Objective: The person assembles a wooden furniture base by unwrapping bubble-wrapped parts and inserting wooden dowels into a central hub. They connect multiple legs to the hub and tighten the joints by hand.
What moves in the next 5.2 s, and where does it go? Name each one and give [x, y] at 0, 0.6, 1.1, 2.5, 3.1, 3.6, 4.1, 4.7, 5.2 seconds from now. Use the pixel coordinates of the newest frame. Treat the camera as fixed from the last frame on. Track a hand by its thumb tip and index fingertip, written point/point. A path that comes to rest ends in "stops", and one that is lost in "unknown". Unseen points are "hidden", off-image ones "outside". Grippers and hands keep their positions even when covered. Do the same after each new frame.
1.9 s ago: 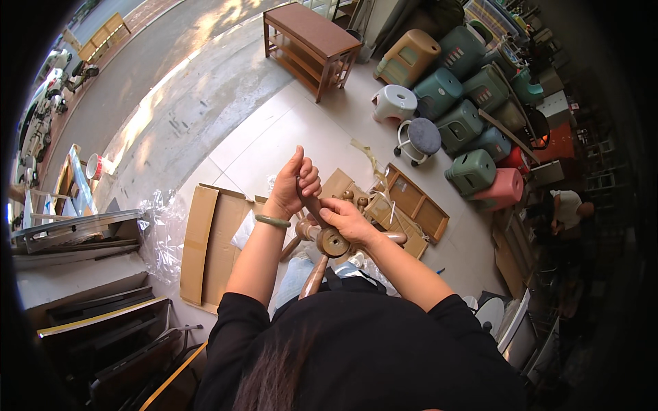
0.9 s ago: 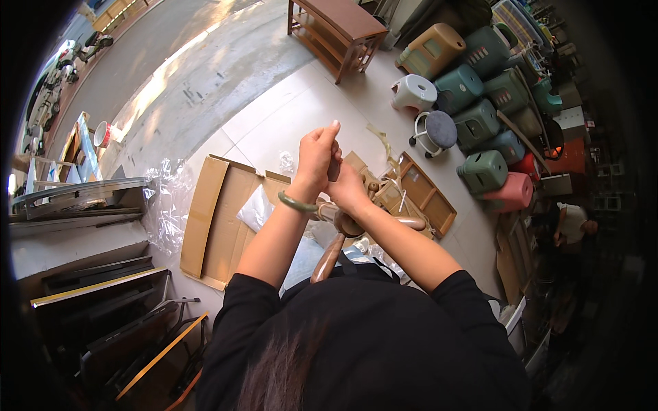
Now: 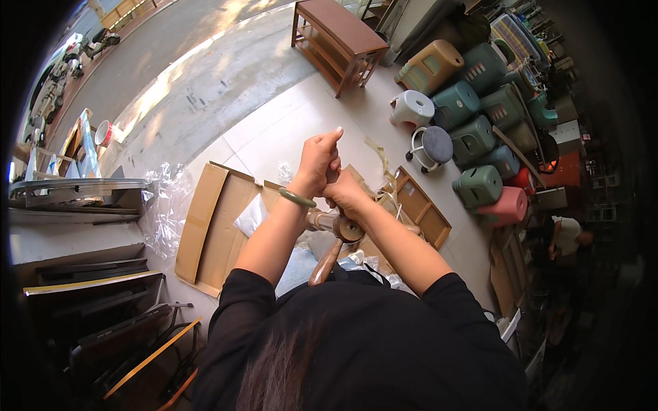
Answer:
left hand: [341, 131]/[333, 148] [344, 133]/[336, 151] [338, 126]/[329, 150] [302, 136]/[306, 140] [344, 246]/[336, 213] [337, 215]/[346, 201] [354, 199]/[351, 194] [340, 161]/[328, 162] [342, 156]/[338, 164]
right hand: [316, 187]/[323, 182] [319, 187]/[327, 186] [316, 185]/[323, 187] [319, 180]/[318, 180] [315, 165]/[319, 175] [312, 164]/[312, 169] [309, 152]/[299, 156] [342, 174]/[347, 158] [386, 238]/[391, 220]

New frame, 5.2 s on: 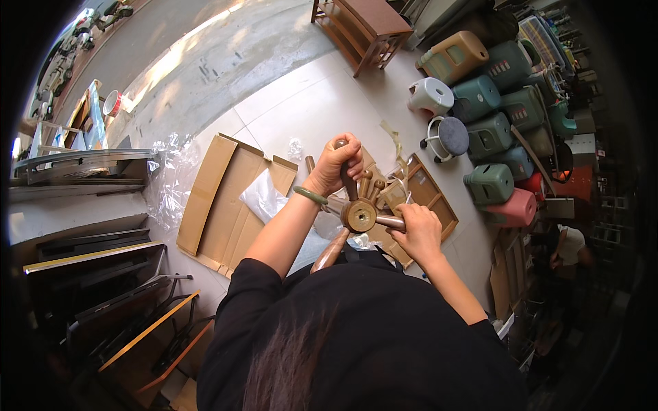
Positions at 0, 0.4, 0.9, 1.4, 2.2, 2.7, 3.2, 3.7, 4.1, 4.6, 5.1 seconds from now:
left hand: [358, 140]/[353, 148] [363, 140]/[354, 150] [362, 140]/[353, 151] [364, 146]/[355, 153] [365, 142]/[355, 153] [364, 148]/[355, 156] [366, 144]/[355, 153] [366, 146]/[355, 154] [366, 146]/[355, 154] [364, 147]/[353, 155] [349, 172]/[344, 170]
right hand: [395, 230]/[402, 212] [387, 229]/[399, 221] [397, 221]/[401, 219] [388, 238]/[399, 225] [379, 224]/[393, 219] [374, 234]/[392, 226] [401, 220]/[402, 218] [400, 223]/[401, 220] [402, 225]/[401, 222] [400, 225]/[400, 222] [387, 234]/[402, 221]

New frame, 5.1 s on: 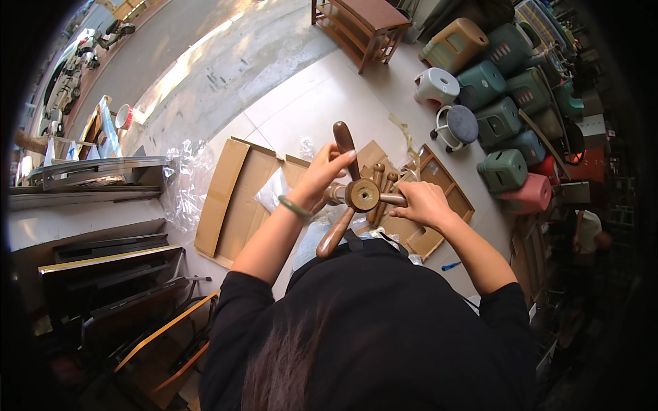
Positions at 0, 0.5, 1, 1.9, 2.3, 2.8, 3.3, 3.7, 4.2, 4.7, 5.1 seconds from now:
wooden coat stand with tripod base and pegs: [350, 194] [348, 195] [349, 199] [358, 203] [353, 203] [331, 190] [322, 191] [325, 194] stops
left hand: [351, 153]/[347, 154] [353, 218]/[346, 227] [348, 184]/[329, 171] [364, 132]/[353, 140] [360, 132]/[353, 139] [378, 170]/[375, 152] [382, 177]/[369, 186] [386, 180]/[369, 192] [391, 182]/[377, 192] [402, 231]/[399, 206] [411, 270]/[406, 257]
right hand: [395, 214]/[409, 201] [396, 214]/[410, 199] [403, 209]/[410, 200] [405, 210]/[406, 206] [392, 206]/[400, 204] [426, 213]/[420, 219] [445, 240]/[441, 243] [417, 243]/[412, 245] [397, 266]/[393, 261] [433, 263]/[429, 262] [433, 261]/[429, 260]

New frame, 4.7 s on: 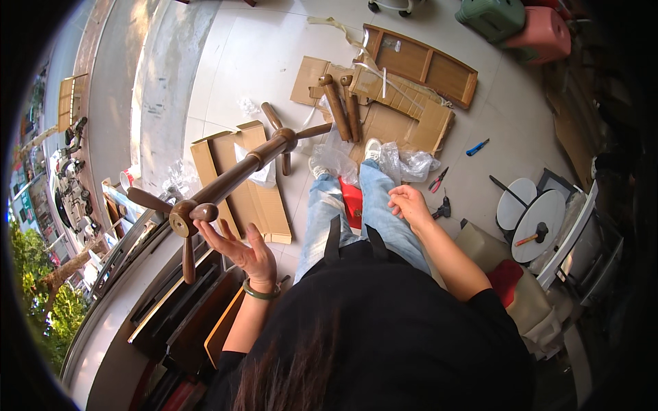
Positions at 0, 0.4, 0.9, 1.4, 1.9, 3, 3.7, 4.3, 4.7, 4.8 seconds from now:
wooden coat stand with tripod base and pegs: [234, 177] [243, 171] [243, 171] [243, 171] [238, 172] [224, 147] [251, 131] stops
left hand: [248, 225]/[206, 221] [338, 228]/[334, 209] [333, 185]/[333, 194] [227, 200]/[215, 203] [214, 202]/[206, 190] [186, 166]/[182, 153] [352, 160]/[351, 151] [337, 146]/[336, 137] [332, 152]/[330, 142] [331, 148]/[328, 137]
right hand: [390, 194]/[387, 193] [392, 189]/[389, 188] [357, 193]/[354, 191] [333, 197]/[338, 193] [202, 235]/[169, 196] [208, 201]/[193, 175] [375, 182]/[378, 173] [341, 135]/[347, 129] [333, 127]/[338, 125] [335, 128]/[337, 127]

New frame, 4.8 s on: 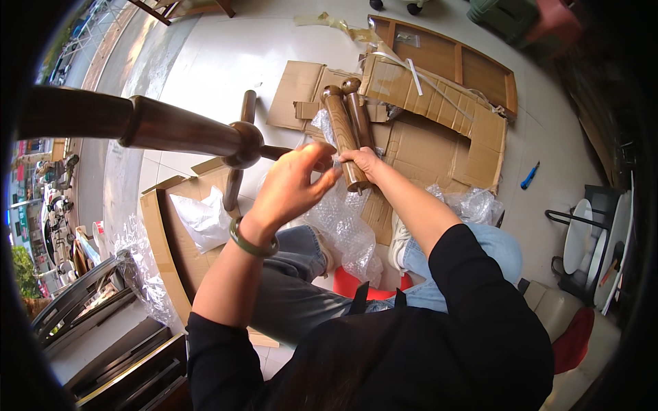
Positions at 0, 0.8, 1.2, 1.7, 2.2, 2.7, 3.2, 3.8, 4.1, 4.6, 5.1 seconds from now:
wooden pole section with round hub: [342, 137] [338, 145] [323, 165] [328, 175] [346, 181] [364, 166] [359, 172] [371, 181] [379, 184] stops
bubble wrap bag for pegs: [322, 123] [322, 123] [322, 123] [322, 123] [322, 123] [328, 126] [343, 130] [410, 146] [421, 137] [417, 137] [422, 142]
loose bubble wrap sheet: [440, 198] [440, 198] [440, 198] [450, 181] [435, 173] stops
left hand: [337, 170]/[330, 149] [377, 162]/[364, 119] [355, 175]/[341, 135] [352, 197]/[339, 151] [368, 209]/[350, 175] [383, 210]/[359, 171] [377, 221]/[353, 179] [381, 234]/[362, 186] [386, 233]/[368, 188] stops
right hand: [340, 159]/[342, 161] [526, 212]/[530, 190] [456, 225]/[454, 225] [437, 210]/[449, 203] [367, 175]/[360, 157] [331, 149]/[333, 133] [362, 142]/[363, 139] [424, 156]/[426, 153] [433, 164]/[441, 161] [428, 144]/[430, 148] [442, 152]/[438, 151]

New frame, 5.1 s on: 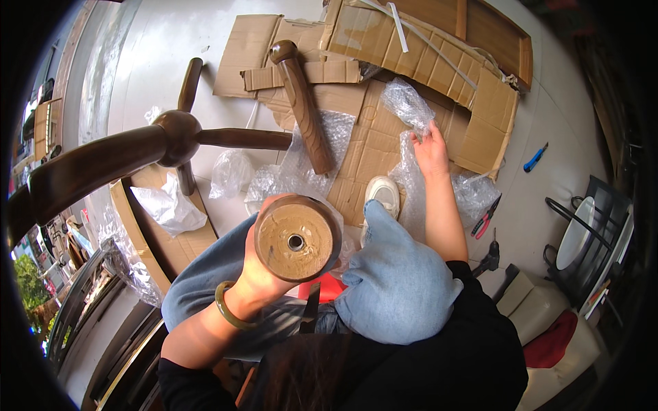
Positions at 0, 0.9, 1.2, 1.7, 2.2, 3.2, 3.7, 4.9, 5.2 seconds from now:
wooden pole section with round hub: [297, 238] [293, 235] [290, 236] [290, 232] [289, 237] [302, 240] [290, 236] [304, 291] [296, 290]
bubble wrap bag for pegs: [408, 106] [395, 112] [383, 116] [379, 111] [414, 128] [438, 106] [443, 117] hidden hidden
tapered wooden peg: hidden hidden hidden [349, 118] [356, 157] [356, 157] [356, 157] hidden hidden
tapered wooden peg: hidden hidden hidden hidden hidden [386, 144] [394, 138] outside outside
left hand: [329, 263]/[308, 207] [331, 266]/[310, 207] [328, 262]/[307, 205] [329, 259]/[299, 192] [328, 261]/[299, 198] [333, 270]/[306, 202] [329, 262]/[293, 194] [353, 324]/[307, 273] [329, 303]/[271, 278]
right hand: [433, 123]/[428, 119] [412, 125]/[409, 128] [410, 115]/[404, 117] [396, 98]/[398, 103] [434, 107]/[423, 102] [472, 113]/[467, 106] [376, 144]/[388, 138] [371, 397]/[386, 399] [370, 397]/outside

